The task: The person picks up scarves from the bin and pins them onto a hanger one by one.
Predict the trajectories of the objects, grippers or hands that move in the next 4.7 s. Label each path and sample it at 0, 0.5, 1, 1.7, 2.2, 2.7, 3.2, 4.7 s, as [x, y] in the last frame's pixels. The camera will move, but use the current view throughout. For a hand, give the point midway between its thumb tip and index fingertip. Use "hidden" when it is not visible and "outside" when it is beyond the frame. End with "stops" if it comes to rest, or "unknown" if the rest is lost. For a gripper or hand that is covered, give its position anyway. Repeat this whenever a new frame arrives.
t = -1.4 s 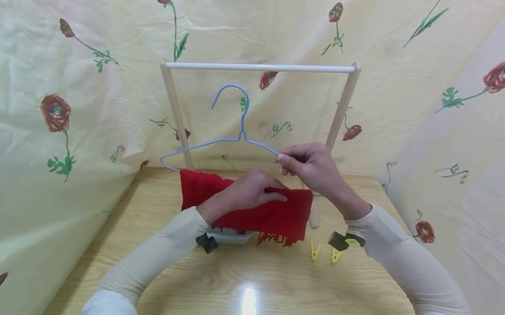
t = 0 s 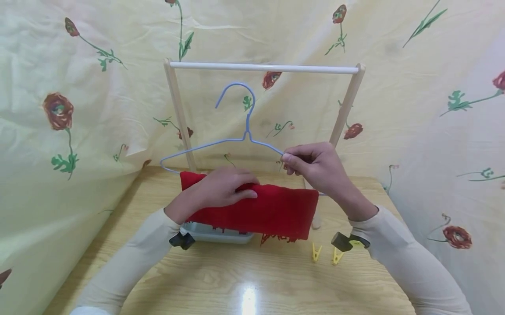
blue wire hanger: [247, 136] [246, 138] [257, 132] [255, 132] [258, 134] [261, 134] [262, 133] [251, 133]
left hand: [266, 194] [264, 185] [247, 183] [235, 181] [234, 180] [224, 182] [224, 180] [288, 193]
right hand: [290, 160] [289, 163] [296, 156] [296, 156] [299, 156] [303, 157] [303, 156] [293, 156]

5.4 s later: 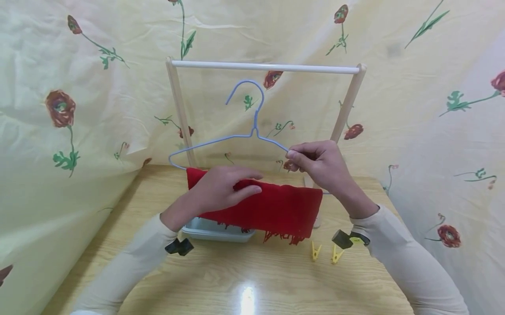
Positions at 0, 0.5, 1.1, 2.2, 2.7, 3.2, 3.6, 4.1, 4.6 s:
blue wire hanger: [255, 133] [254, 134] [249, 139] [250, 139] [251, 139] [248, 134] [242, 129] [237, 126] [237, 128]
red fringed scarf: [254, 207] [254, 203] [249, 208] [248, 208] [249, 208] [245, 202] [240, 200] stops
left hand: [270, 186] [225, 154] [219, 149] [222, 153] [223, 152] [218, 147] [213, 143] [207, 140] [208, 141]
right hand: [295, 155] [294, 156] [290, 161] [292, 162] [293, 163] [303, 156] [333, 158] [355, 185] [352, 228]

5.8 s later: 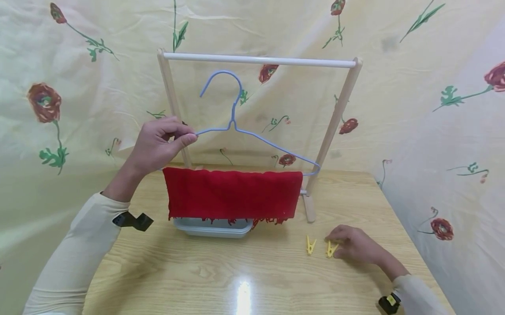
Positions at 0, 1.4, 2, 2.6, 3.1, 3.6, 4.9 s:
blue wire hanger: [233, 125] [234, 124] [235, 122] [238, 121] [241, 119] [244, 119] [245, 114]
red fringed scarf: [233, 195] [234, 195] [234, 192] [236, 191] [240, 189] [244, 188] [243, 187]
yellow clothespin: [331, 249] [325, 219] [318, 197] [297, 180] [275, 164] [249, 157] [204, 154]
left hand: [203, 139] [205, 138] [206, 135] [209, 135] [212, 133] [216, 132] [217, 128]
right hand: [338, 248] [335, 221] [331, 199] [312, 181] [286, 161] [258, 153] [211, 149]

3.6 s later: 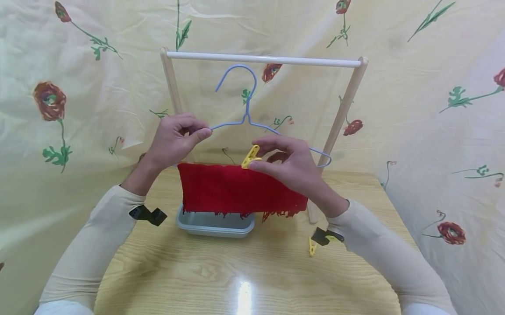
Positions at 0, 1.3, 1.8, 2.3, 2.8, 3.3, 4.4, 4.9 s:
blue wire hanger: [247, 119] [248, 114] [247, 113] [249, 114] [249, 115] [249, 116] [241, 115] [237, 116]
yellow clothespin: [251, 157] [206, 154] [195, 155] [188, 159] [185, 162] [185, 165] [177, 160] [172, 158]
right hand: [261, 154] [213, 149] [202, 147] [199, 142] [199, 144] [194, 145] [204, 146] [239, 154]

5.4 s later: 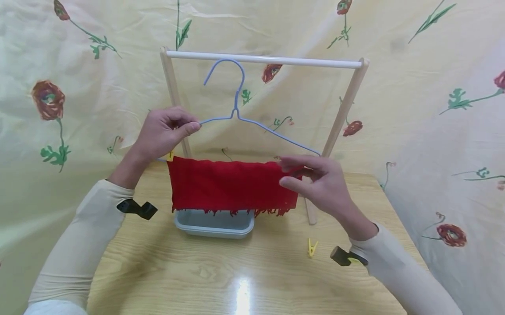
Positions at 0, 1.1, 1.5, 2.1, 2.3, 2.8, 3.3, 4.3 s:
yellow clothespin: [312, 248] [312, 248] [312, 248] [312, 248] [310, 249] [310, 249] [310, 241] [317, 207]
right hand: [290, 170] [321, 226] [320, 235] [318, 243] [318, 244] [319, 248] [322, 239] [333, 206]

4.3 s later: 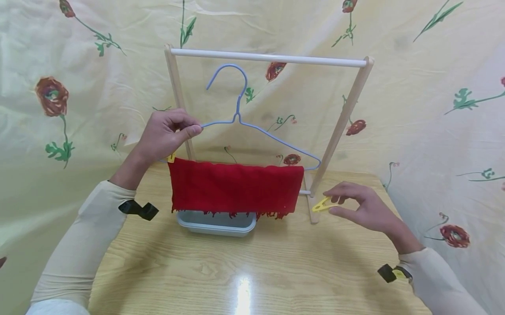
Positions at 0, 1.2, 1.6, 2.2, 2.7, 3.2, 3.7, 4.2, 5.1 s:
blue wire hanger: [237, 118] [240, 118] [240, 119] [241, 119] [244, 123] stops
yellow clothespin: [323, 206] [327, 161] [315, 162] [310, 166] [308, 171] stops
left hand: [208, 129] [211, 129] [211, 130] [211, 131] [213, 133] [214, 136] stops
right hand: [336, 205] [342, 161] [330, 161] [324, 165] [321, 169] [320, 172] [316, 172] [315, 169] [326, 140]

